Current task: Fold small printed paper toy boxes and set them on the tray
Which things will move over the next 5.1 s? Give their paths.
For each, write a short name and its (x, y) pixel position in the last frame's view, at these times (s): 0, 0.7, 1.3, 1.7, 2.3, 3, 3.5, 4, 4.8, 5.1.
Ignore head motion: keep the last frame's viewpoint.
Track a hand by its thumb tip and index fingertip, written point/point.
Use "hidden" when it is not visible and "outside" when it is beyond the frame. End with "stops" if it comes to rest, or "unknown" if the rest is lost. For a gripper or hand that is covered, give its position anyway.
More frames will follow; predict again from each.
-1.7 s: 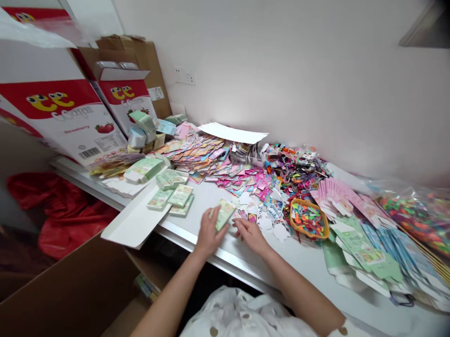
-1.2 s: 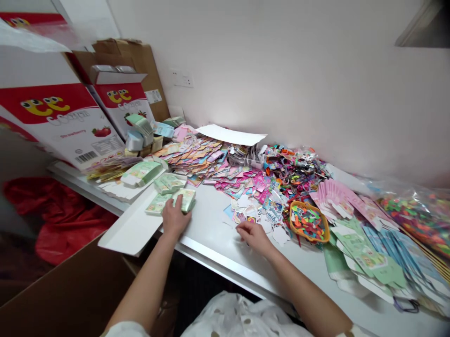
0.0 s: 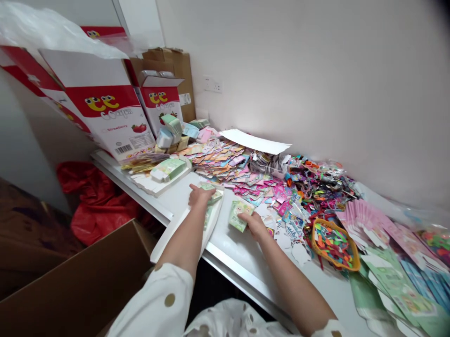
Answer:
green paper toy box: (240, 215) (257, 226) (251, 223) (252, 225) (248, 227) (246, 231) (246, 230) (246, 230) (258, 225) (256, 223)
green paper toy box: (207, 217) (207, 217) (207, 217) (207, 213) (254, 264) (256, 267) (249, 264) (246, 262) (235, 230) (234, 225)
green paper toy box: (210, 191) (249, 243) (252, 247) (252, 252) (252, 245) (252, 249) (251, 248) (250, 249) (239, 229) (238, 224)
green paper toy box: (257, 222) (257, 222) (257, 222) (257, 222) (257, 222) (257, 222) (252, 218) (251, 224) (270, 230) (266, 226)
left hand: (213, 187)/(193, 185) (254, 260)/(238, 213) (254, 255)/(242, 216) (210, 214)/(195, 204) (248, 262)/(233, 227) (246, 271)/(235, 218) (245, 273)/(233, 220) (244, 268)/(234, 226) (245, 247)/(233, 212) (243, 238)/(231, 208)
right hand: (239, 215)/(239, 211) (263, 250)/(256, 219) (247, 261)/(261, 220) (249, 259)/(262, 220) (253, 266)/(256, 219) unknown

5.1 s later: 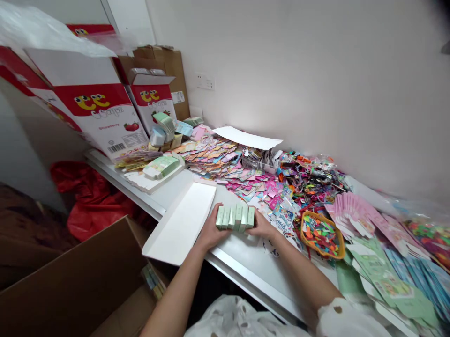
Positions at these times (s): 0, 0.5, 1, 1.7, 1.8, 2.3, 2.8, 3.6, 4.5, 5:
green paper toy box: (244, 216) (240, 210) (203, 183) (211, 182) (210, 183) (209, 181) hidden hidden hidden hidden
green paper toy box: (220, 217) (214, 206) (184, 179) (190, 182) (189, 182) hidden hidden (167, 187) stops
green paper toy box: (226, 217) (221, 207) (188, 178) (193, 182) (191, 183) hidden hidden (172, 182) stops
green paper toy box: (251, 217) (245, 211) (204, 182) (212, 181) (212, 181) (211, 181) (210, 186) (190, 170) stops
white tray: (182, 223) (182, 223) (182, 223) (182, 223) (182, 223) (182, 223) (188, 224) (195, 218) (200, 200) (200, 200)
left hand: (231, 230)/(220, 202) (226, 220)/(213, 197) (191, 190)/(185, 176) (190, 183)/(192, 181) (185, 179)/(188, 174) (202, 175)/(198, 165) (207, 176)/(203, 166) (179, 223)/(182, 227) (209, 187)/(209, 182) (273, 247)/(272, 247)
right hand: (245, 233)/(243, 208) (234, 225)/(240, 198) (196, 194)/(205, 176) (205, 191)/(212, 178) (205, 192)/(214, 175) (206, 191)/(214, 178) (204, 213)/(214, 212) (215, 202)/(213, 202) (268, 241)/(265, 235) (441, 285)/outside

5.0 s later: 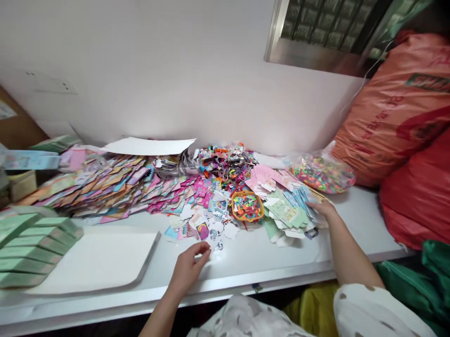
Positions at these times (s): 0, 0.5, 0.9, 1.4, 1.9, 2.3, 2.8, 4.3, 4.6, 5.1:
blue printed paper toy box: (307, 198) (269, 210) (217, 226) (193, 238) (194, 238) (190, 241) (190, 240) (182, 259) (184, 256) (185, 238)
left hand: (209, 250)/(210, 249) (208, 248)/(208, 249) (207, 239)/(216, 217) (188, 235)/(197, 225) (174, 235)/(181, 229) (183, 239)/(194, 229) (177, 244)/(184, 227) (184, 249)/(195, 240) (187, 254)/(195, 240) (189, 244)/(184, 229)

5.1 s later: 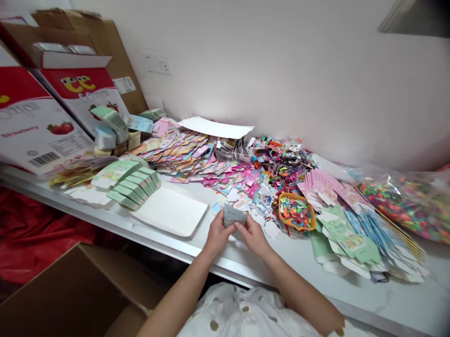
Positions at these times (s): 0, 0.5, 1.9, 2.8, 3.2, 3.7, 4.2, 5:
blue printed paper toy box: (235, 217) (223, 213) (221, 226) (222, 231) stops
left hand: (238, 224)/(234, 209) (232, 222)/(226, 209) (208, 224)/(216, 215) (216, 226)/(219, 223) (217, 231)/(217, 227) (216, 232)/(219, 228) (219, 237)/(222, 234) (206, 227)/(210, 214)
right hand: (237, 224)/(234, 217) (231, 231)/(226, 218) (231, 228)/(223, 221) (233, 223)/(229, 213) (231, 228)/(228, 221) (231, 229)/(227, 227) (233, 235)/(224, 230) (239, 222)/(232, 218)

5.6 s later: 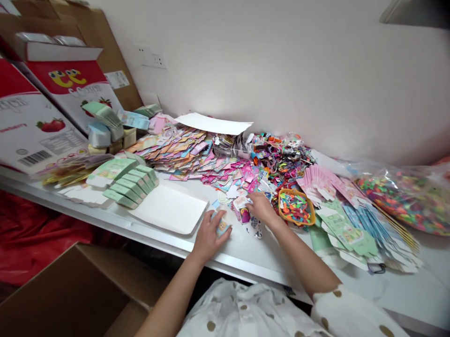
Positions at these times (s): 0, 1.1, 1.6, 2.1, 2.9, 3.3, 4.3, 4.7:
blue printed paper toy box: (220, 226) (225, 213) (227, 213) (231, 219) (227, 221) (234, 222) (237, 214) (246, 213)
pink packet: hidden (243, 178) (244, 192) (237, 216) hidden hidden hidden hidden
left hand: (228, 229)/(224, 210) (233, 215)/(222, 201) (231, 218)/(222, 198) (229, 226)/(228, 206) (230, 228)/(224, 207) (237, 233)/(232, 209) (238, 222)/(233, 204) (245, 221)/(241, 202)
right hand: (248, 203)/(246, 199) (251, 179)/(250, 178) (256, 190)/(255, 191) (243, 205)/(242, 203) (262, 204)/(264, 194) (264, 194)/(261, 195) unknown

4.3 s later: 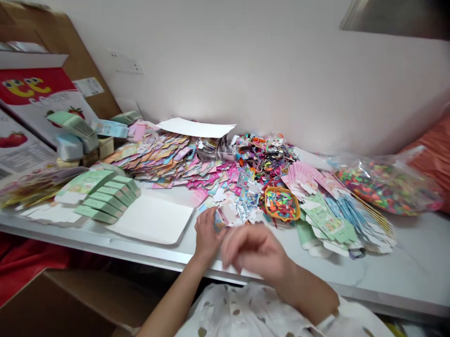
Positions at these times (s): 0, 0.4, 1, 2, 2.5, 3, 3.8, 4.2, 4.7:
blue printed paper toy box: (222, 218) (231, 216) (228, 215) (232, 219) (237, 213) (230, 210) (222, 206) stops
left hand: (224, 226)/(217, 208) (231, 225)/(225, 206) (229, 223)/(223, 205) (230, 226)/(225, 207) (239, 220)/(234, 202) (233, 215)/(224, 199) (228, 212)/(216, 196) stops

